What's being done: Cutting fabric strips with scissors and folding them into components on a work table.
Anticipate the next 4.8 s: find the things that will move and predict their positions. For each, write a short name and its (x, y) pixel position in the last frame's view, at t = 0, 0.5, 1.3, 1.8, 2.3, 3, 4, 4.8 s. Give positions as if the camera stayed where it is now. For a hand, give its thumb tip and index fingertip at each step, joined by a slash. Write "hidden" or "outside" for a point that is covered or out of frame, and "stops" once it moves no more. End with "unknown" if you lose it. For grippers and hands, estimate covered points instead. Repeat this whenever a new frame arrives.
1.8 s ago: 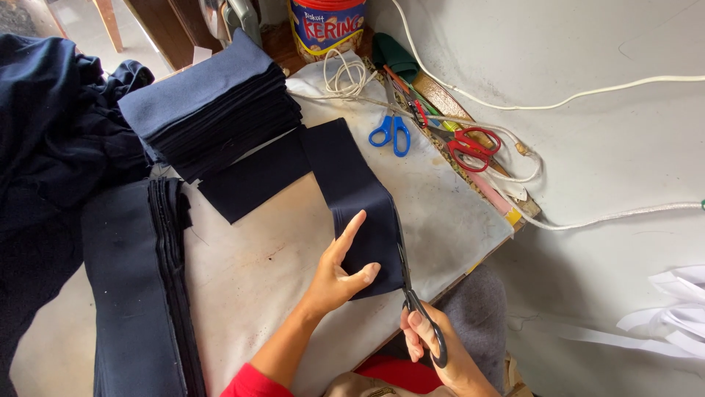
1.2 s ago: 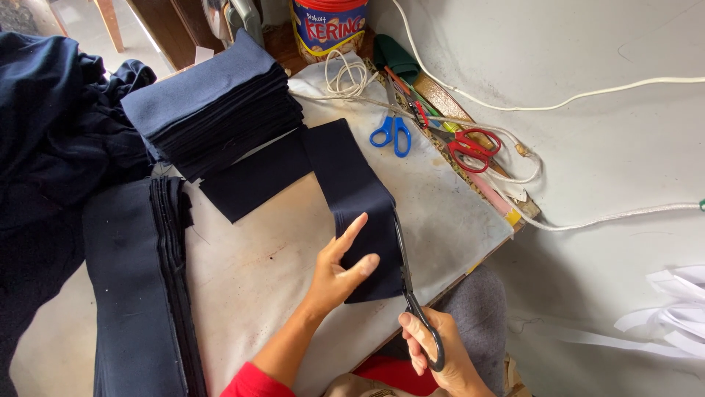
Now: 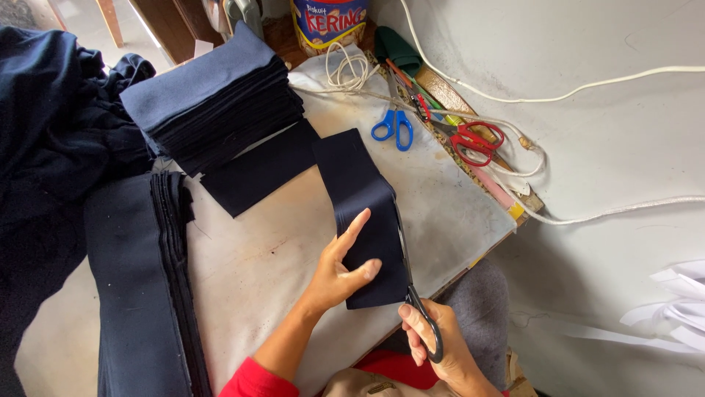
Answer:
navy fabric strip: (363, 215) (365, 227) (368, 231) (371, 235) (374, 243) stops

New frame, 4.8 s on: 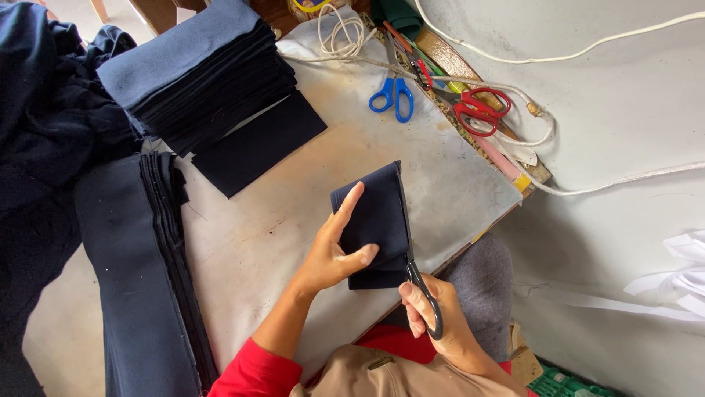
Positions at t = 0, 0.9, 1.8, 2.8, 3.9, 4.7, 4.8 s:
large black tailor's scissors: (411, 262) (413, 263) (420, 250) (432, 145) stops
navy fabric strip: (377, 221) (377, 223) (386, 229) (315, 200) (335, 235) (369, 243) (365, 241)
left hand: (368, 249)/(360, 187) (371, 250)/(358, 186) (375, 261)/(373, 196) (302, 206)/(254, 156) (321, 203)/(317, 182) (351, 240)/(370, 211) (362, 254)/(372, 224)
right hand: (401, 286)/(406, 304) (402, 285)/(407, 304) (409, 271)/(411, 297) (388, 279)/(385, 274) (384, 274)/(363, 245) (369, 216)/(377, 221) (364, 224)/(376, 225)

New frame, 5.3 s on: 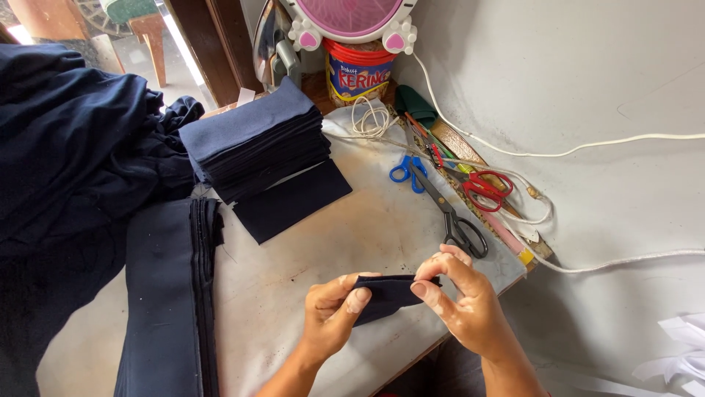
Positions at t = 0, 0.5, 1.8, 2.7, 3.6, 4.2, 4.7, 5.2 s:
large black tailor's scissors: (448, 212) (448, 212) (448, 212) (456, 221) (437, 309) (436, 315) (445, 310) (468, 220)
navy fabric strip: (388, 294) (381, 309) (359, 280) (341, 274) (344, 277) (344, 277) (344, 277) (356, 284)
left hand: (364, 291)/(378, 281) (360, 301)/(365, 291) (305, 255)/(302, 251) (398, 261)/(396, 250) (401, 278)/(405, 273) (403, 281)/(406, 278) (408, 281)/(404, 274) (400, 271)/(398, 260)
right hand: (415, 284)/(424, 289) (388, 323)/(377, 296) (416, 266)/(422, 261) (462, 261)/(471, 242) (420, 364)/(452, 338) (421, 370)/(450, 350) (433, 347)/(441, 347) (398, 295)/(394, 267)

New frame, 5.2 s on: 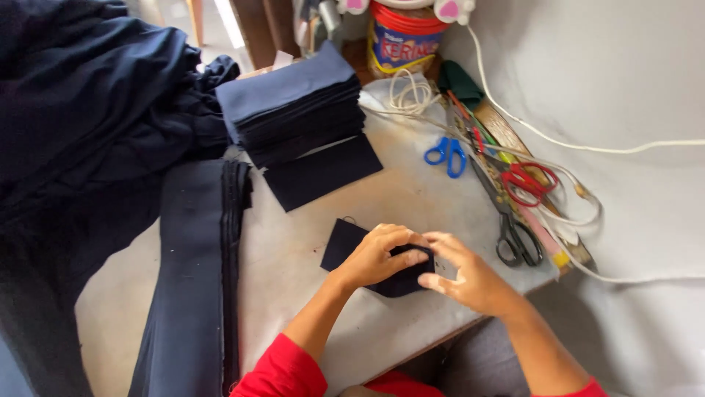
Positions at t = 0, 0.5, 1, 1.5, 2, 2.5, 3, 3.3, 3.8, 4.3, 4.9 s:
navy fabric strip: (380, 265) (325, 172) stops
navy fabric strip: (189, 281) (189, 281) (189, 281) (189, 281) (206, 280) (173, 294) (208, 267) (206, 261) (278, 339) (342, 330) (398, 244)
left hand: (427, 257)/(427, 245) (280, 190)/(274, 185) (248, 191)/(227, 181) (224, 205)/(215, 208) (205, 199)/(205, 204) (219, 197)/(184, 191) (180, 188)/(171, 189) (174, 186)/(169, 182) (387, 325)/(396, 320) (304, 354)/(289, 345) (357, 122)/(355, 123)
right hand: (422, 281)/(421, 252) (380, 144)/(380, 148) (375, 163)/(393, 151) (422, 231)/(426, 221) (429, 230)/(429, 222) (428, 231)/(427, 224) (427, 232)/(426, 225) (426, 232)/(425, 226) (379, 267)/(364, 265) (426, 263)/(409, 263) (459, 309)/(459, 311)

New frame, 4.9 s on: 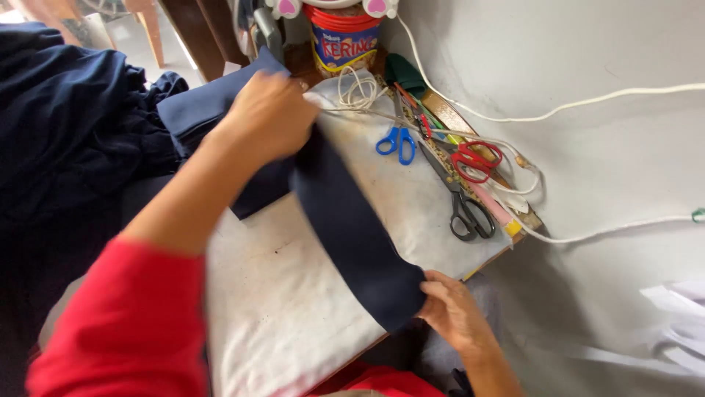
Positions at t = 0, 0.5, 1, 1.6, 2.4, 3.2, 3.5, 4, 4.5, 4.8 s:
large black tailor's scissors: (456, 192) (456, 192) (452, 195) (430, 297) (423, 303) (428, 301) (428, 306) (426, 293) stops
navy fabric strip: (350, 232) (384, 196) (385, 191) (386, 178) (382, 191) (382, 189) (382, 187) (388, 193) stops
left hand: (293, 118)/(293, 120) (385, 255)/(353, 221) (387, 251)/(401, 228) (389, 223)/(392, 202) (393, 248)/(394, 211) (394, 248)/(392, 209) (394, 246)/(391, 205) (397, 258)/(397, 211) stops
right hand: (417, 286)/(417, 287) (413, 269)/(412, 285) (455, 232)/(470, 222) (424, 342)/(411, 338) (425, 354)/(414, 344) (423, 350)/(423, 358) (423, 352)/(425, 362) (425, 338)/(420, 343) (414, 330)/(417, 350) (423, 323)/(411, 333)

